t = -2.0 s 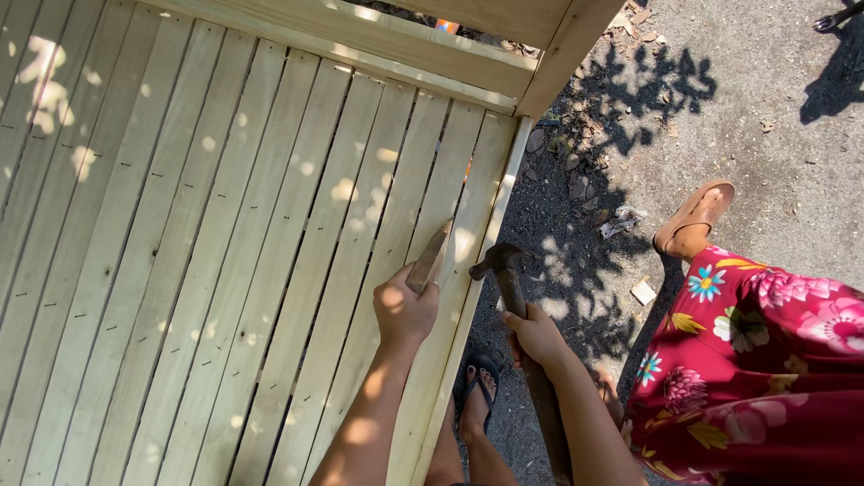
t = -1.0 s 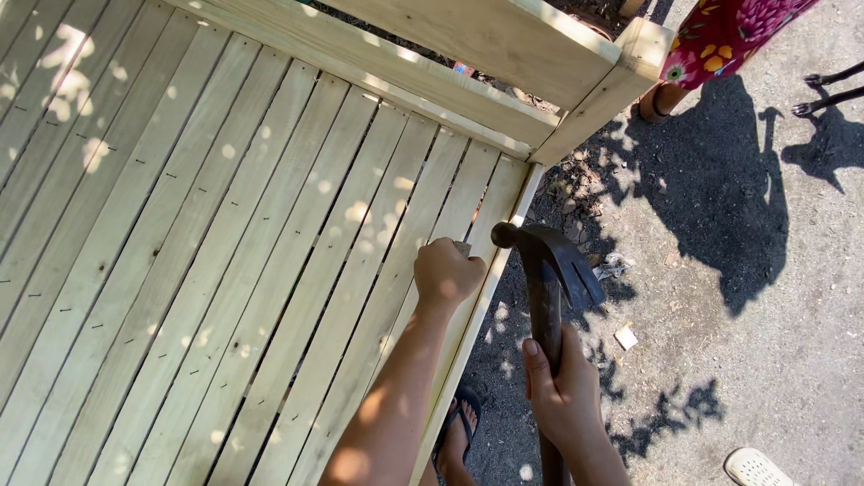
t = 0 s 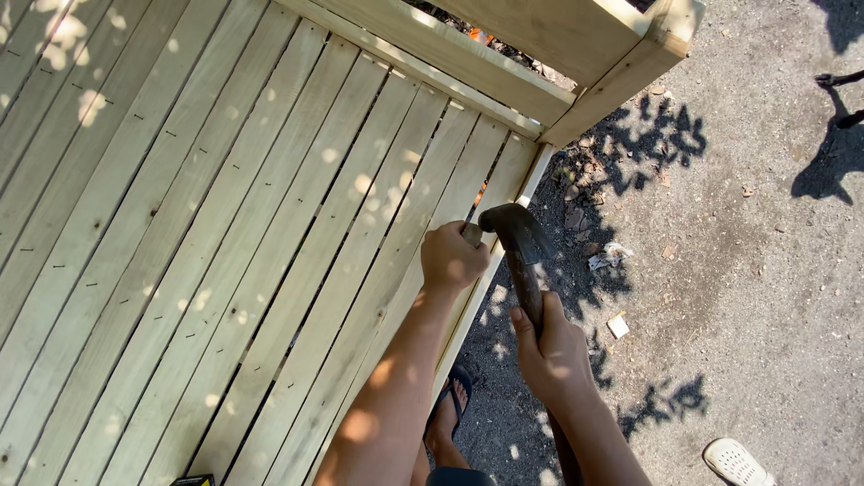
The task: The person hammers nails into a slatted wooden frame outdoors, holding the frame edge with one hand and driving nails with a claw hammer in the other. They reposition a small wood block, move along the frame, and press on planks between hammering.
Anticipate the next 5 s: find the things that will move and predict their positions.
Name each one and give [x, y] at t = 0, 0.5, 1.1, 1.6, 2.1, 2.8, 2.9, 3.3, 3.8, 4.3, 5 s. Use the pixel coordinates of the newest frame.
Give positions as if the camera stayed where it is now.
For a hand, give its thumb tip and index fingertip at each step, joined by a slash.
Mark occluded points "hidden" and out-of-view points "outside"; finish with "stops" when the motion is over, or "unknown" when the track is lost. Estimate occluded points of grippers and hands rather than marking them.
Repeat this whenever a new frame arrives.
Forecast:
claw hammer: [533, 308] [529, 320] [531, 303] [542, 287] [551, 282] [535, 308] [537, 306] [534, 303] [528, 299] [541, 283] [511, 299]
left hand: [479, 241]/[475, 242] [475, 247]/[470, 249] [485, 232]/[475, 239] [480, 235]/[476, 236] [478, 239]/[474, 243] [483, 245]/[478, 239] [485, 264]/[472, 242] [481, 251]/[473, 243] [472, 253]/[468, 245] stops
right hand: [514, 315]/[525, 324] [514, 318]/[526, 323] [513, 304]/[526, 310] [523, 291]/[534, 298] [531, 292]/[540, 297] [515, 300]/[527, 312] [522, 306]/[533, 314] [516, 306]/[530, 312] [512, 295]/[522, 304] [528, 301]/[540, 302] [502, 305]/[518, 309]

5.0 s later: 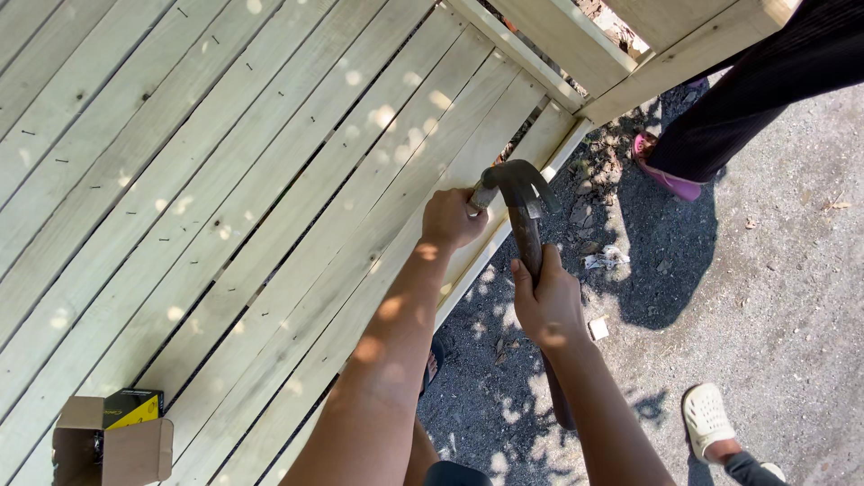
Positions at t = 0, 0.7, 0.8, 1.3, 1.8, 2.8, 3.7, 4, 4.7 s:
claw hammer: [532, 257] [521, 261] [527, 258] [472, 313] [479, 310] [471, 317] [482, 333] [492, 324] [512, 246]
left hand: [484, 213]/[483, 200] [481, 217]/[479, 205] [483, 216]/[480, 205] [412, 250]/[404, 231] [338, 331]/[331, 299] [371, 309]/[361, 274] [401, 292]/[390, 275] [412, 292]/[410, 292] [440, 285]/[407, 241]
right hand: [522, 260]/[536, 270] [505, 264]/[518, 277] [508, 258]/[517, 271] [462, 311]/[462, 318] [463, 308]/[463, 316] [459, 314]/[460, 322] [454, 327]/[477, 329] [463, 311]/[483, 322] [490, 249]/[496, 249]

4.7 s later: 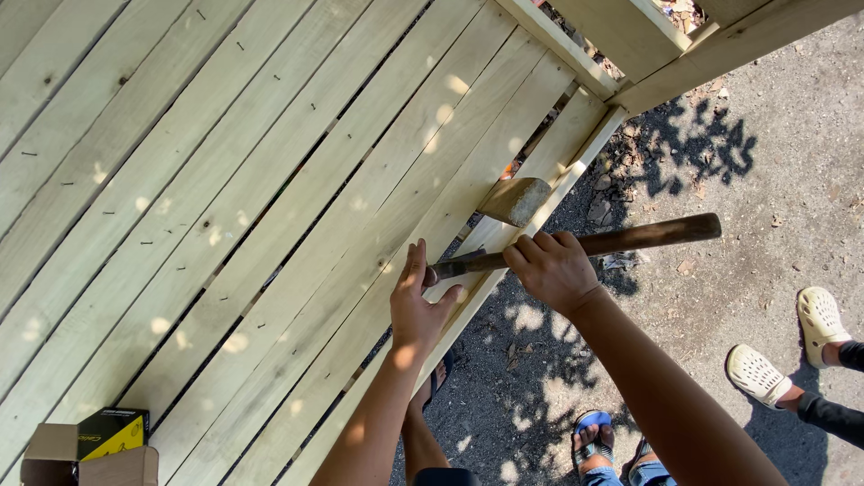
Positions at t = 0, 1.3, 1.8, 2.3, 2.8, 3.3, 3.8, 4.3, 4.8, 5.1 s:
claw hammer: [540, 251] [553, 201] [560, 190] [556, 180] [555, 184] [527, 265] [461, 327] [502, 360] [500, 326] [499, 314]
left hand: [456, 294]/[419, 245] [470, 276]/[463, 279] [486, 269]/[469, 258] [497, 264]/[484, 254] [495, 267]/[481, 262] [439, 297]/[423, 294] [437, 315]/[444, 309] [445, 297]/[439, 276] [452, 305]/[449, 286] [445, 304]/[443, 284]
right hand: [515, 254]/[522, 254] [619, 114]/[639, 113] [621, 111]/[627, 108] [603, 102]/[604, 104] [607, 99]/[613, 104] [643, 219]/[654, 219] [446, 371]/[461, 334] [488, 346]/[511, 341] [487, 307]/[502, 308] [487, 299]/[501, 308]

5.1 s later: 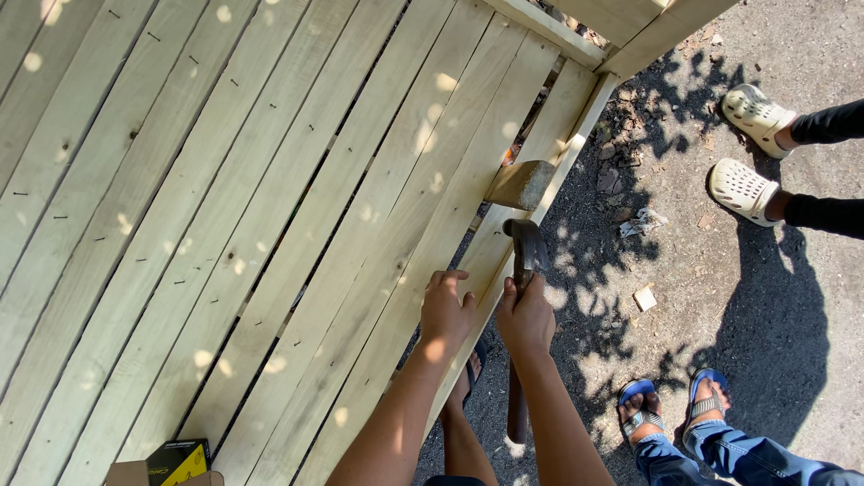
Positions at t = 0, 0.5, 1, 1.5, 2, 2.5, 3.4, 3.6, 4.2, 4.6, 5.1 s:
claw hammer: [522, 297] [528, 293] [513, 301] [518, 294] [574, 319] [598, 310] [582, 309] [586, 291] [572, 213] [555, 198] [551, 210]
wooden wedge block: [518, 185] [518, 185] [518, 185] [518, 185] [518, 185] [518, 185] [473, 153] [499, 209] [493, 182] [498, 189] [491, 190]
loose pale wooden slat: [444, 231] [445, 231] [446, 230] [450, 220] [459, 208] [446, 223] stops
left hand: [468, 295]/[463, 277] [453, 291]/[449, 269] [449, 292]/[444, 270] [469, 262]/[467, 229] [473, 242]/[459, 190] [552, 225]/[590, 166] [484, 175]/[489, 134] [512, 203]/[511, 168] [501, 194]/[499, 149] [503, 194]/[499, 150] [502, 193]/[502, 160]
right hand: [509, 284]/[524, 290] [513, 283]/[527, 284] [503, 287]/[515, 290] [509, 278]/[523, 282] [569, 299]/[574, 305] [595, 289]/[598, 296] [566, 295]/[574, 296] [576, 272]/[575, 273] [551, 217]/[570, 196] [549, 214]/[568, 202] [554, 221]/[577, 191]

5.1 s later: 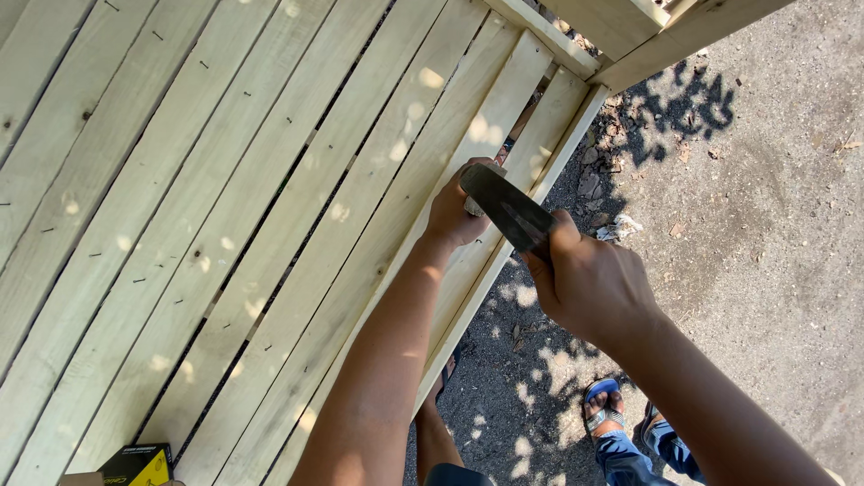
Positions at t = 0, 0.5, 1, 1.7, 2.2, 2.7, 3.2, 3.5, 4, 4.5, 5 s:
claw hammer: [537, 236] [533, 261] [543, 308] [495, 326] [503, 338] [490, 335] [486, 321] [488, 320] [486, 310] [489, 346] [547, 308]
wooden wedge block: [477, 200] [489, 183] [489, 206] [467, 202] [461, 204] [454, 199] [456, 201] stops
loose pale wooden slat: [424, 232] [424, 232] [424, 232] [415, 248] [422, 246] stops
left hand: [487, 204]/[489, 170] [497, 202]/[494, 174] [495, 208]/[496, 176] [481, 215]/[473, 211] [470, 222]/[463, 216] stops
right hand: [540, 249]/[565, 218] [532, 263]/[546, 246] [530, 300]/[531, 307] [486, 303]/[496, 314] [500, 315]/[502, 324] [487, 306]/[491, 315] [480, 292]/[492, 300] [483, 293]/[495, 291] [484, 283]/[494, 290] [467, 322]/[483, 318] [494, 308]/[521, 307]

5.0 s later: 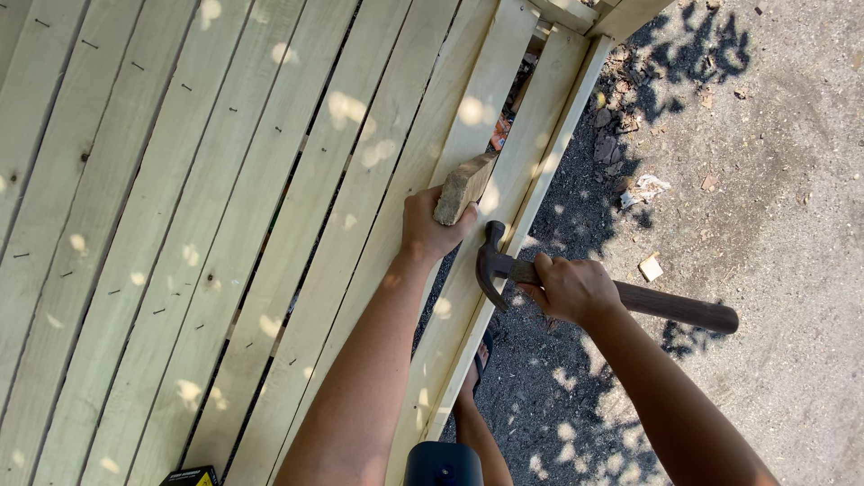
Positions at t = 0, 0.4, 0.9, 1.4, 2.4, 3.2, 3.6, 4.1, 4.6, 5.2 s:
claw hammer: [574, 285] [533, 317] [501, 305] [490, 299] [497, 305] [506, 305] [507, 331] [530, 331] [518, 326] [522, 335]
right hand: [517, 293]/[545, 287] [526, 296]/[517, 304] [524, 273]/[503, 283] [514, 263]/[492, 276] [519, 271]/[497, 286] [521, 266]/[501, 282] [506, 287]/[502, 305] [511, 285]/[511, 300] [510, 280]/[509, 303] [517, 281]/[508, 304]

